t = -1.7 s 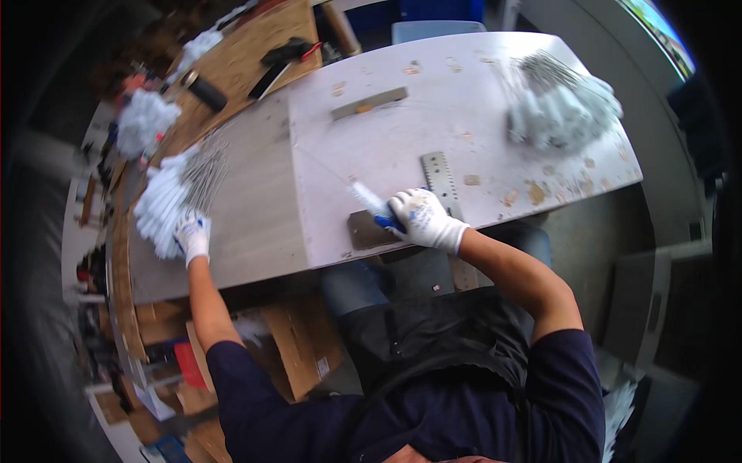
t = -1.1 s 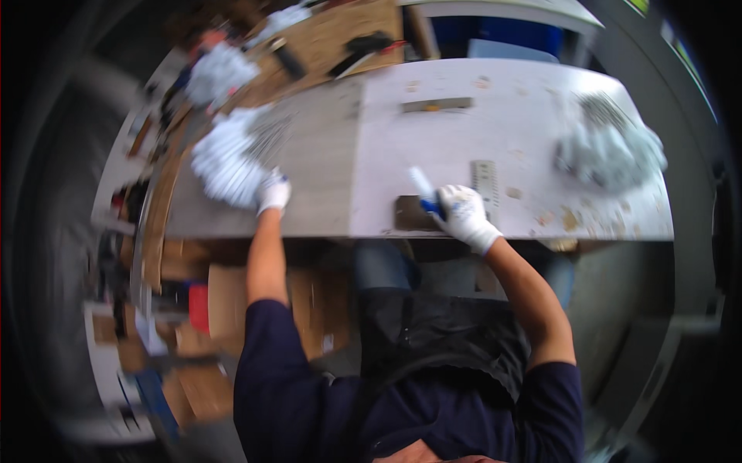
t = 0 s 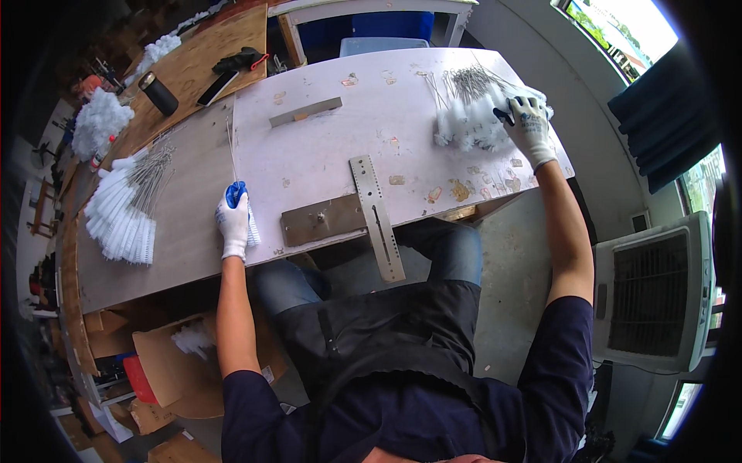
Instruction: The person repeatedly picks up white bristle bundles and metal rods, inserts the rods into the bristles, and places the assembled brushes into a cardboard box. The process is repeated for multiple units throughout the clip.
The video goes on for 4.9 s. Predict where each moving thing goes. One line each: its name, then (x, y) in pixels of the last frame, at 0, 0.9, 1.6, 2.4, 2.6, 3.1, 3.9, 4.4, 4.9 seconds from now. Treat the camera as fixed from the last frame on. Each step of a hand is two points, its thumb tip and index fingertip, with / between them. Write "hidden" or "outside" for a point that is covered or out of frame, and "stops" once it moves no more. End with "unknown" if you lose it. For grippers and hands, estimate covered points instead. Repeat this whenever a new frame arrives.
white bristle brush with wire handle: (241, 194) (294, 173) (313, 177) (321, 173) (340, 163) (339, 244) (316, 245) (306, 244) (292, 251)
left hand: (243, 192)/(238, 185) (286, 161)/(294, 152) (309, 157)/(315, 149) (322, 156)/(326, 155) (335, 151)/(338, 151) (334, 250)/(343, 244) (307, 259)/(312, 272) (300, 256)/(295, 258) (283, 270)/(286, 261)
right hand: (501, 114)/(509, 102) (312, 193)/(319, 195) (327, 193)/(334, 191) (335, 217)/(324, 207) (338, 216)/(328, 207) (345, 217)/(345, 213) (345, 227)/(345, 209) (334, 228)/(339, 214) (334, 231)/(341, 221)

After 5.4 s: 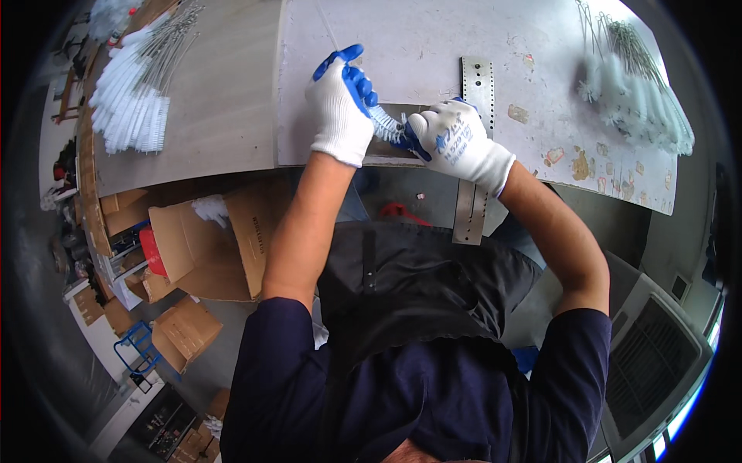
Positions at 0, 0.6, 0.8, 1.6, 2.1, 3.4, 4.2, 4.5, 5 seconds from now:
white bristle brush with wire handle: (377, 118) (399, 80) (371, 87) (379, 83) (374, 86) (655, 85) hidden hidden hidden
white bristle brush with wire handle: hidden hidden hidden (193, 102) (238, 103) (305, 77) (399, 69) stops
white bristle brush with wire handle: hidden hidden hidden hidden (250, 83) (246, 53) stops
left hand: (345, 57)/(360, 52) (400, 40)/(412, 42) (334, 52)/(341, 57) (187, 95)/(180, 93) (234, 74)/(236, 76) (308, 61)/(297, 53) (403, 39)/(408, 35) (402, 42)/(398, 35) (408, 45)/(400, 40)
right hand: (421, 142)/(424, 130) (395, 128)/(414, 115) (395, 133)/(411, 117) (405, 130)/(412, 107) (402, 129)/(412, 111) (651, 98)/(669, 95) (409, 95)/(416, 93) (408, 96)/(418, 92) (412, 132)/(393, 99)

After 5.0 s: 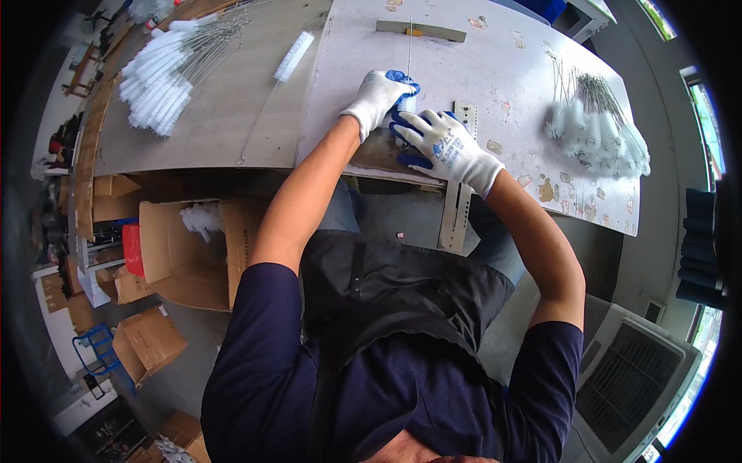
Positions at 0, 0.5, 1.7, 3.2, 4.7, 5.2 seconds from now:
white bristle brush with wire handle: (407, 103) (435, 103) (389, 173) (358, 159) (383, 110) (566, 99)
left hand: (417, 89)/(411, 85) (440, 98)/(436, 94) (385, 180)/(383, 196) (334, 168)/(344, 160) (295, 83)/(283, 74) (289, 86)/(285, 72)
right hand: (411, 156)/(401, 128) (408, 156)/(411, 144) (395, 153)/(416, 151) (405, 168)/(419, 156) (393, 151)/(409, 139) (561, 125)/(576, 132)

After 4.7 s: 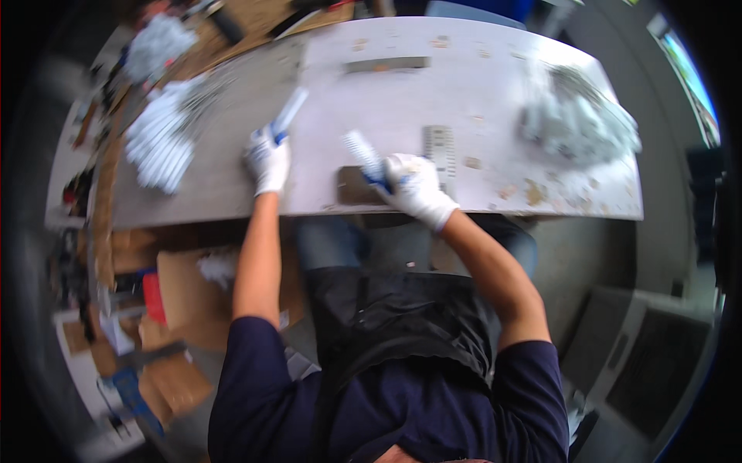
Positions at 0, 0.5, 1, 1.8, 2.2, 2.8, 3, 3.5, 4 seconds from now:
white bristle brush with wire handle: (359, 148) (529, 95) (583, 101) hidden hidden hidden hidden hidden hidden
white bristle brush with wire handle: (284, 120) (282, 123) (294, 124) (369, 132) (365, 134) (380, 138) (382, 143) (386, 133) (386, 134)
left hand: (280, 135)/(269, 128) (276, 138)/(270, 125) (287, 137)/(286, 123) (355, 126)/(370, 112) (359, 118)/(362, 115) (379, 117)/(388, 110) (384, 119)/(392, 113) (387, 121)/(392, 117) (389, 122)/(395, 118)
right hand: (375, 185)/(388, 171) (530, 122)/(546, 125) (580, 115)/(593, 109) (381, 151)/(385, 161) (369, 152)/(386, 158) (387, 159)/(398, 149) (402, 178)/(390, 147) (391, 184)/(385, 168) (388, 182)/(387, 169)

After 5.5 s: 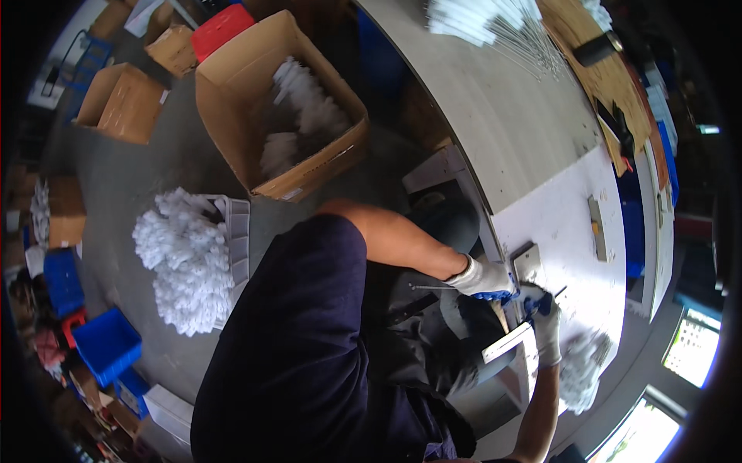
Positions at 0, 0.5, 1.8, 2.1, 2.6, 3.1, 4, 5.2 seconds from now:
white bristle brush with wire handle: (506, 293) (523, 267) (546, 262) (546, 242) (547, 254) (581, 287) hidden hidden
white bristle brush with wire handle: hidden hidden hidden hidden (452, 50) (492, 112) (523, 165) (555, 255)
left hand: (515, 294)/(507, 304) (517, 265)/(529, 256) (566, 249)/(570, 254) (561, 195)/(554, 190) (479, 58)/(480, 51) (526, 132)/(527, 124) (550, 174)/(548, 165) (574, 245)/(577, 244)
right hand: (528, 298)/(532, 291) (521, 294)/(537, 289) (519, 277)/(525, 283) (521, 272)/(531, 275) (523, 280)/(535, 281) (559, 301)/(560, 307) (578, 346)/(581, 348) (544, 274)/(546, 273)

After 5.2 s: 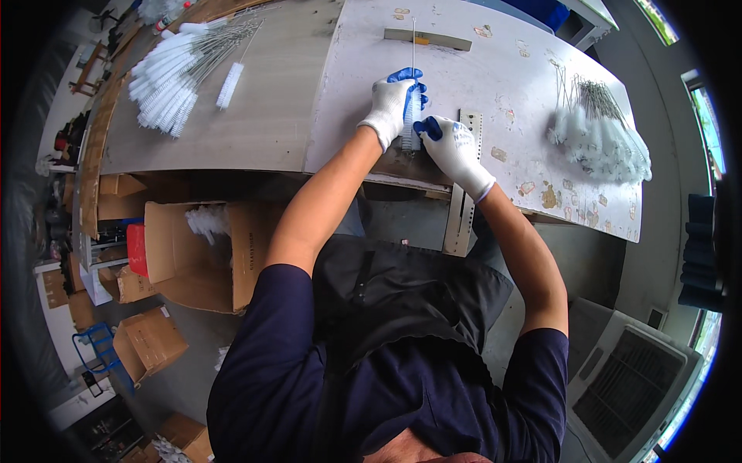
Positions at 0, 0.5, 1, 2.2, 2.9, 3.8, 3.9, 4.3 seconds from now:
white bristle brush with wire handle: (413, 109) (417, 102) (431, 105) (429, 199) (366, 168) (417, 124) (421, 120) (396, 121)
left hand: (416, 81)/(422, 74) (418, 84)/(425, 79) (434, 92)/(441, 91) (419, 190)/(429, 207) (348, 176)/(344, 156) (421, 93)/(432, 93) (426, 92)/(438, 92) (337, 61)/(332, 56)
right hand: (423, 133)/(427, 130) (421, 165)/(408, 132) (421, 161)/(420, 145) (420, 153)/(436, 160) (411, 182)/(427, 164) (411, 177)/(421, 165) (412, 175)/(422, 163) (410, 163)/(425, 157)

